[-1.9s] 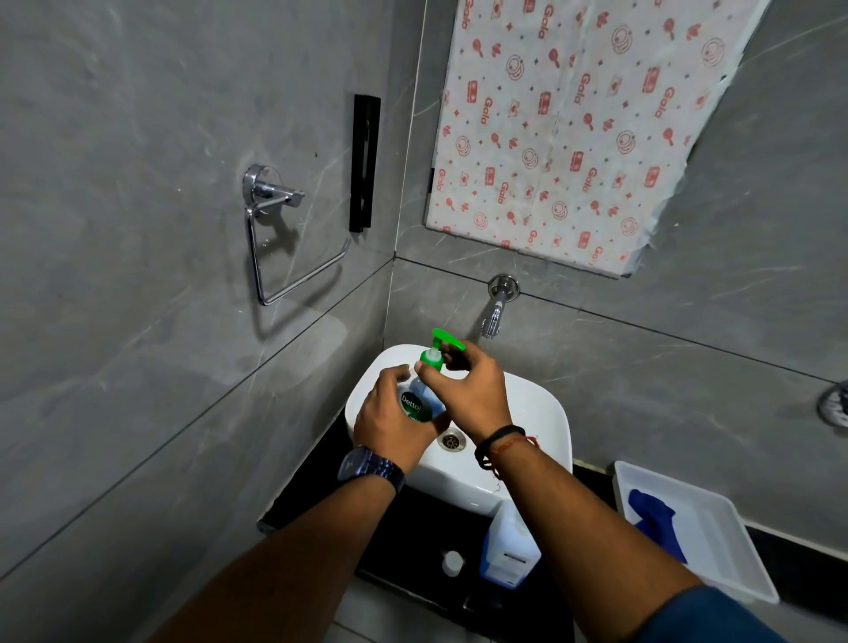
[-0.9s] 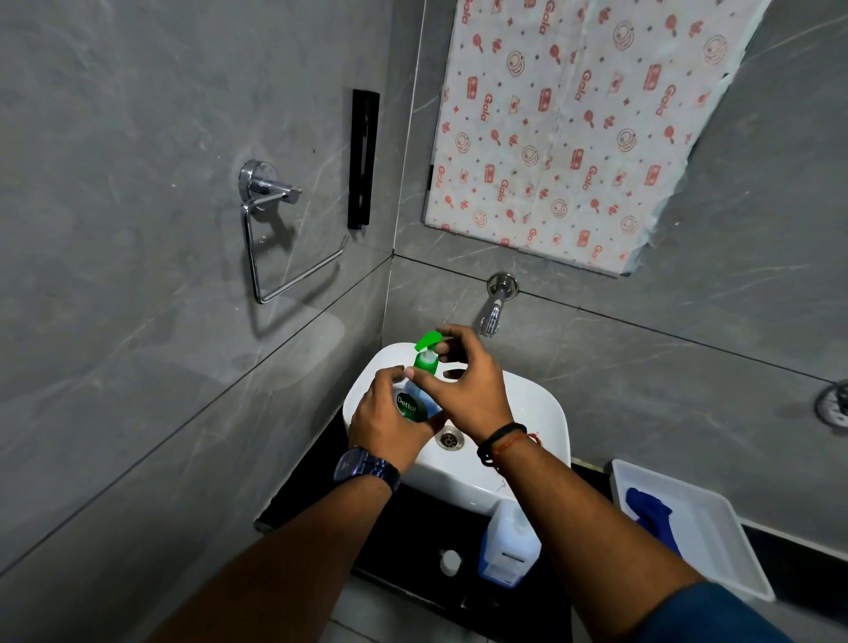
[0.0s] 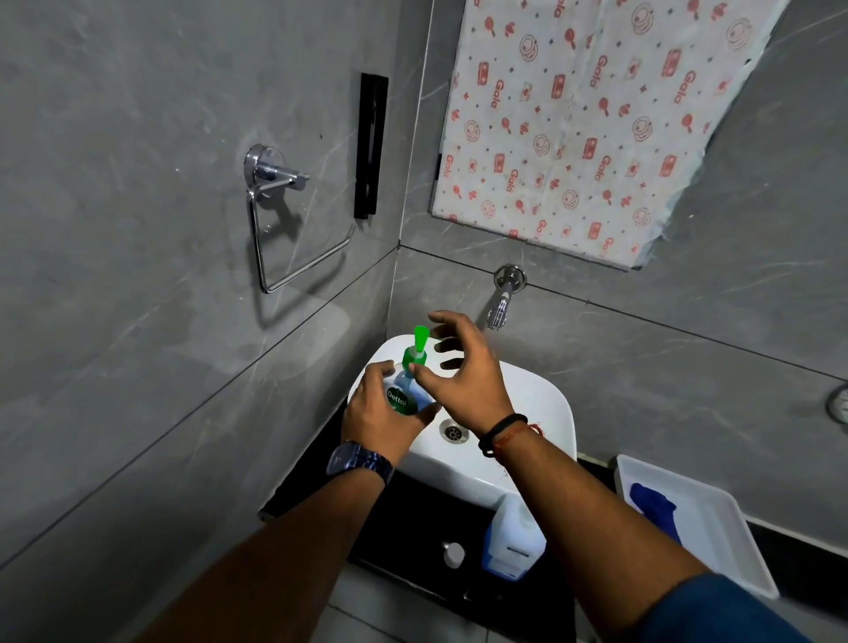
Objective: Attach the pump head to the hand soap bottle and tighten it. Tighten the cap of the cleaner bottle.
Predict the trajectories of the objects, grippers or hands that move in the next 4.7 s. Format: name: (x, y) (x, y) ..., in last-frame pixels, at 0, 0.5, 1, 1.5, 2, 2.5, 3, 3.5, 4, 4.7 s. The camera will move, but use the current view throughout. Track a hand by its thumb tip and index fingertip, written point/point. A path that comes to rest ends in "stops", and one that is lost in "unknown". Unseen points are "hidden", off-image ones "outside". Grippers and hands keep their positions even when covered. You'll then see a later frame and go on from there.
clear hand soap bottle: (405, 392) (332, 464) (328, 476) stops
green pump head: (417, 346) (333, 433) (330, 449) stops
cleaner bottle with blue liquid: (513, 540) (513, 540) (513, 540) (513, 540) (513, 540) (519, 532) (523, 523) (559, 490) (556, 476) (553, 470)
white bottle cap: (454, 554) (454, 554) (454, 554) (454, 554) (454, 554) (464, 557) (497, 463) (573, 441) (574, 431) (574, 423)
left hand: (440, 409)/(392, 368) (361, 477)/(321, 453) (356, 487)/(320, 461) (359, 491)/(318, 452) (414, 512)/(365, 499) (464, 576)/(457, 551) (517, 474)/(504, 460) (590, 455)/(579, 425) (595, 444)/(594, 408) (591, 443)/(575, 417)
right hand: (414, 366)/(427, 319) (381, 481)/(388, 456) (380, 523)/(401, 487) (366, 555)/(382, 509) (510, 492)/(531, 476) (500, 562)/(531, 512) (506, 543)/(533, 496) (537, 507)/(568, 455) (534, 488)/(566, 434) (532, 482)/(566, 431)

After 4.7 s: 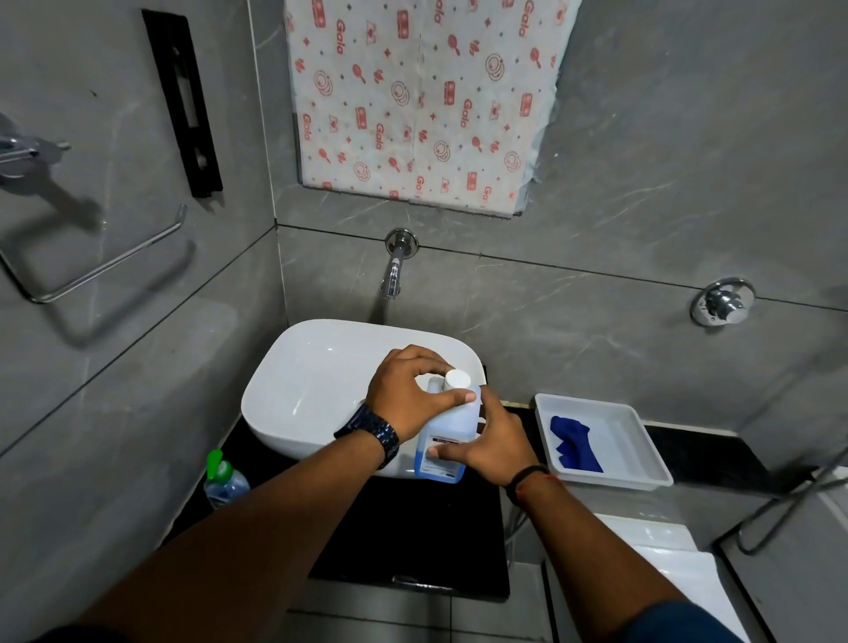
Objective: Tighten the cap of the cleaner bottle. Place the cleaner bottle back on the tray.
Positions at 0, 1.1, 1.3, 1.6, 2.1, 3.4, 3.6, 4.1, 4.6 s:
cleaner bottle with blue liquid: (449, 431) (450, 427) (449, 427) (453, 433) (453, 435) (476, 392) (498, 379) (610, 401) (620, 414)
white bottle cap: (457, 381) (459, 377) (454, 376) (459, 385) (460, 387) (496, 344) (521, 334) (634, 367) (633, 390)
left hand: (474, 396)/(458, 374) (454, 393)/(440, 355) (472, 396)/(458, 357) (465, 396)/(472, 370) (474, 407)/(470, 374) (480, 442)/(459, 393) (503, 426)/(482, 380) (588, 418)/(566, 382) (573, 423)/(554, 391)
right hand: (427, 449)/(460, 389) (430, 444)/(464, 389) (429, 445)/(462, 388) (431, 454)/(463, 396) (433, 453)/(466, 401) (463, 412)/(491, 365) (481, 381)/(519, 355) (604, 393)/(633, 382) (612, 409)/(638, 399)

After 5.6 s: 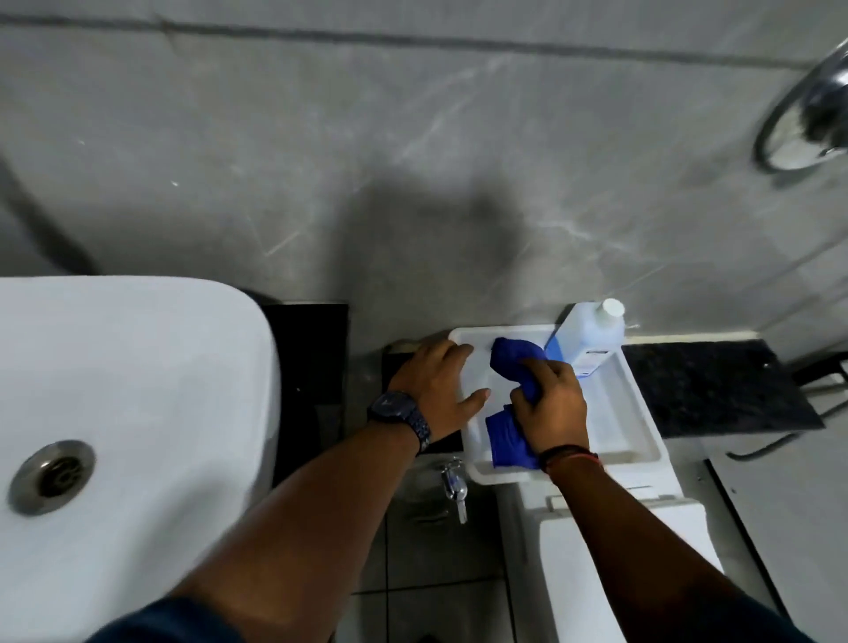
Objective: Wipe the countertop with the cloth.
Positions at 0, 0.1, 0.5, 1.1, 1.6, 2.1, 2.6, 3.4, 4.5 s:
blue cloth: (514, 400) (514, 421) outside outside outside outside outside outside (502, 413)
left hand: (486, 396)/(469, 350) (481, 422)/(467, 368) outside outside outside outside outside outside (476, 394)/(464, 361)
right hand: (519, 394)/(524, 362) (522, 405)/(529, 371) outside outside outside outside outside outside/(419, 598) (501, 387)/(516, 360)

